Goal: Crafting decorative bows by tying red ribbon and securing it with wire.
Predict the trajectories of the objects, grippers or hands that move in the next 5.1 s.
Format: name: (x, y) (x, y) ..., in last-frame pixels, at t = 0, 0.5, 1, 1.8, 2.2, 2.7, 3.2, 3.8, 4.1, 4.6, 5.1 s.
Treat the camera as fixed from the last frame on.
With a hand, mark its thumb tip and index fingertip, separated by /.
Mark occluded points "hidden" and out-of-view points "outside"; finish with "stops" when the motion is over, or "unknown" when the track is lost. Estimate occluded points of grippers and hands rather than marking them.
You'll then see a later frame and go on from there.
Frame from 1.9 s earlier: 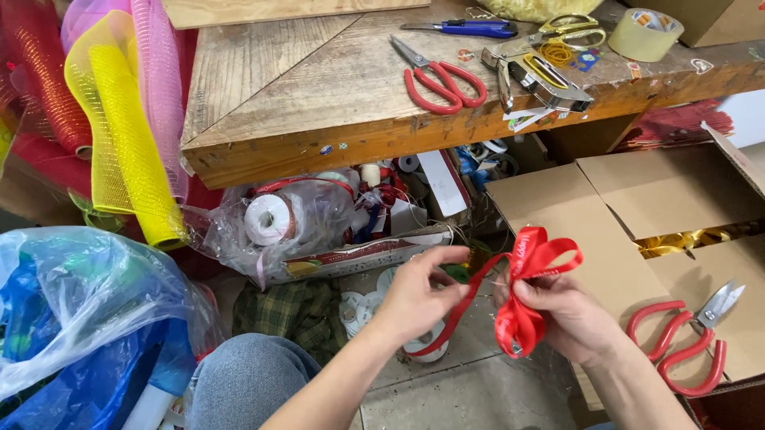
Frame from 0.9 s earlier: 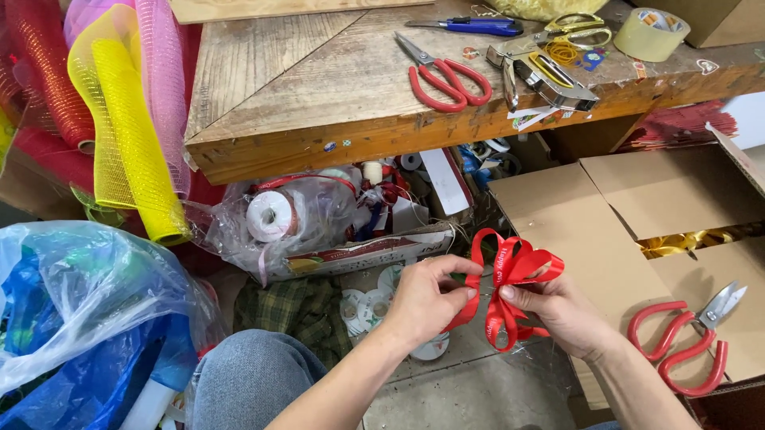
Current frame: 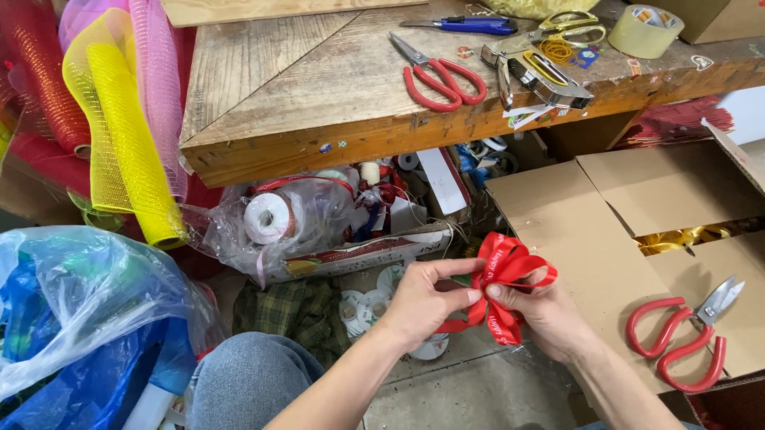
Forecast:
red ribbon bow: (495, 285) (487, 289) (684, 207) (468, 361) (486, 298) (497, 284) (498, 286) (484, 290) (480, 288) (505, 281) (522, 295)
left hand: (479, 295)/(486, 262) (470, 300)/(486, 262) (473, 302)/(479, 262) (487, 304)/(464, 330) (456, 260)/(465, 256) (458, 282)/(463, 259) (467, 292)/(472, 264) (464, 298)/(482, 271) (461, 299)/(485, 267) (455, 278)/(460, 262) (467, 287)/(471, 285)
right hand: (490, 288)/(484, 281) (479, 291)/(476, 287) (651, 210)/(667, 203) (453, 386)/(434, 365) (483, 312)/(474, 304) (494, 285)/(482, 274) (494, 285)/(483, 274) (478, 288)/(470, 280) (472, 290)/(464, 278) (498, 279)/(495, 272) (512, 296)/(505, 292)

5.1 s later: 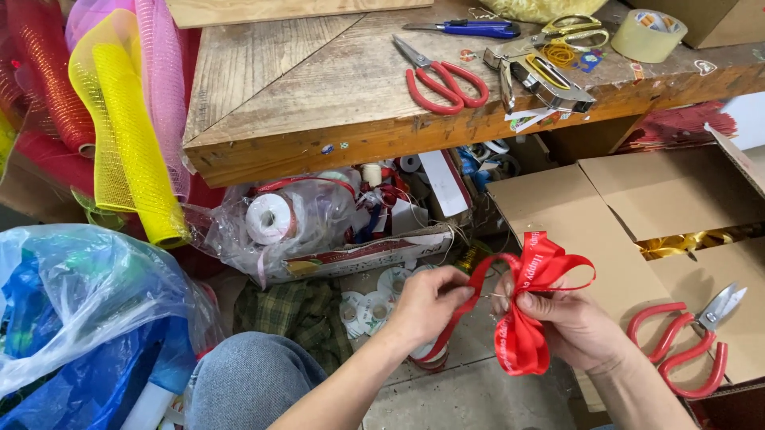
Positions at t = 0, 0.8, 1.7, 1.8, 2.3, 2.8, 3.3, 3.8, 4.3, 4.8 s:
red ribbon bow: (526, 299) (505, 289) (498, 287) (490, 290) (500, 276) (587, 256) (473, 363) (468, 346) (500, 289) (503, 289)
left hand: (471, 290)/(475, 289) (469, 296)/(481, 271) (473, 295)/(485, 265) (474, 298)/(489, 269) (474, 296)/(467, 239) (453, 270)/(466, 251) (471, 301)/(445, 337) (482, 289)/(489, 292) (454, 256)/(451, 248) (460, 286)/(467, 263)
right hand: (517, 299)/(509, 295) (494, 293)/(491, 291) (492, 287)/(482, 274) (485, 290)/(479, 277) (493, 271)/(483, 263) (605, 279)/(580, 268) (450, 426)/(446, 412) (466, 357)/(445, 352) (490, 288)/(488, 280) (499, 285)/(488, 279)

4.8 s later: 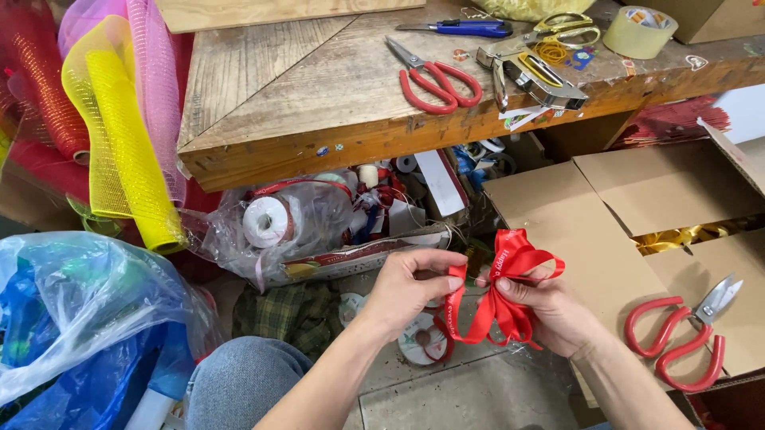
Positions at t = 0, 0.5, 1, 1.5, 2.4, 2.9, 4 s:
red ribbon bow: (502, 285) (501, 285) (491, 287) (482, 292) (479, 287) (418, 233) (364, 196)
left hand: (459, 283)/(466, 261) (468, 291)/(473, 262) (464, 294)/(477, 265) (466, 301)/(485, 263) (479, 287)/(467, 275) (424, 230)/(413, 226) (362, 195)/(356, 198)
right hand: (498, 282)/(487, 276) (497, 281)/(488, 273) (490, 284)/(477, 273) (474, 289)/(471, 282) (471, 282)/(471, 282) (487, 265)/(488, 265) (477, 224)/(486, 213)

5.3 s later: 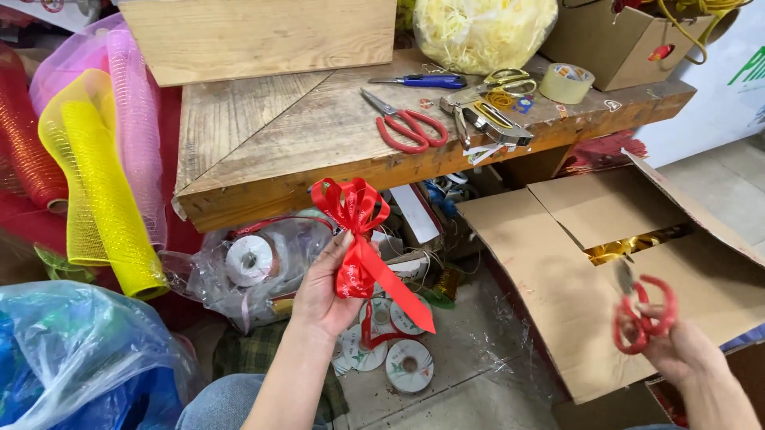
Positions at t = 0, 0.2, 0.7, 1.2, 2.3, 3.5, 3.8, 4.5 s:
red ribbon bow: (356, 239) (350, 239) (365, 247) (364, 244) (399, 256) (432, 276) (431, 273) (444, 285)
red-handled scissors: (639, 305) (573, 339) (445, 338) (622, 287) (676, 321) stops
gold wire twist tie: hidden hidden hidden hidden (462, 270) (463, 268) (452, 273) (438, 284)
left hand: (348, 240)/(351, 231) (342, 241)/(344, 232) (356, 251)/(359, 238) (356, 247)/(361, 234) (393, 260)/(390, 253) (430, 274)/(418, 272) (428, 272)/(417, 272) (435, 285)/(433, 285)
right hand: (636, 310)/(630, 306) (563, 350)/(557, 328) (467, 321)/(408, 335) (603, 273)/(616, 298) (466, 287)/(450, 281) (468, 271)/(462, 266) (463, 278)/(457, 269) (448, 288)/(440, 284)

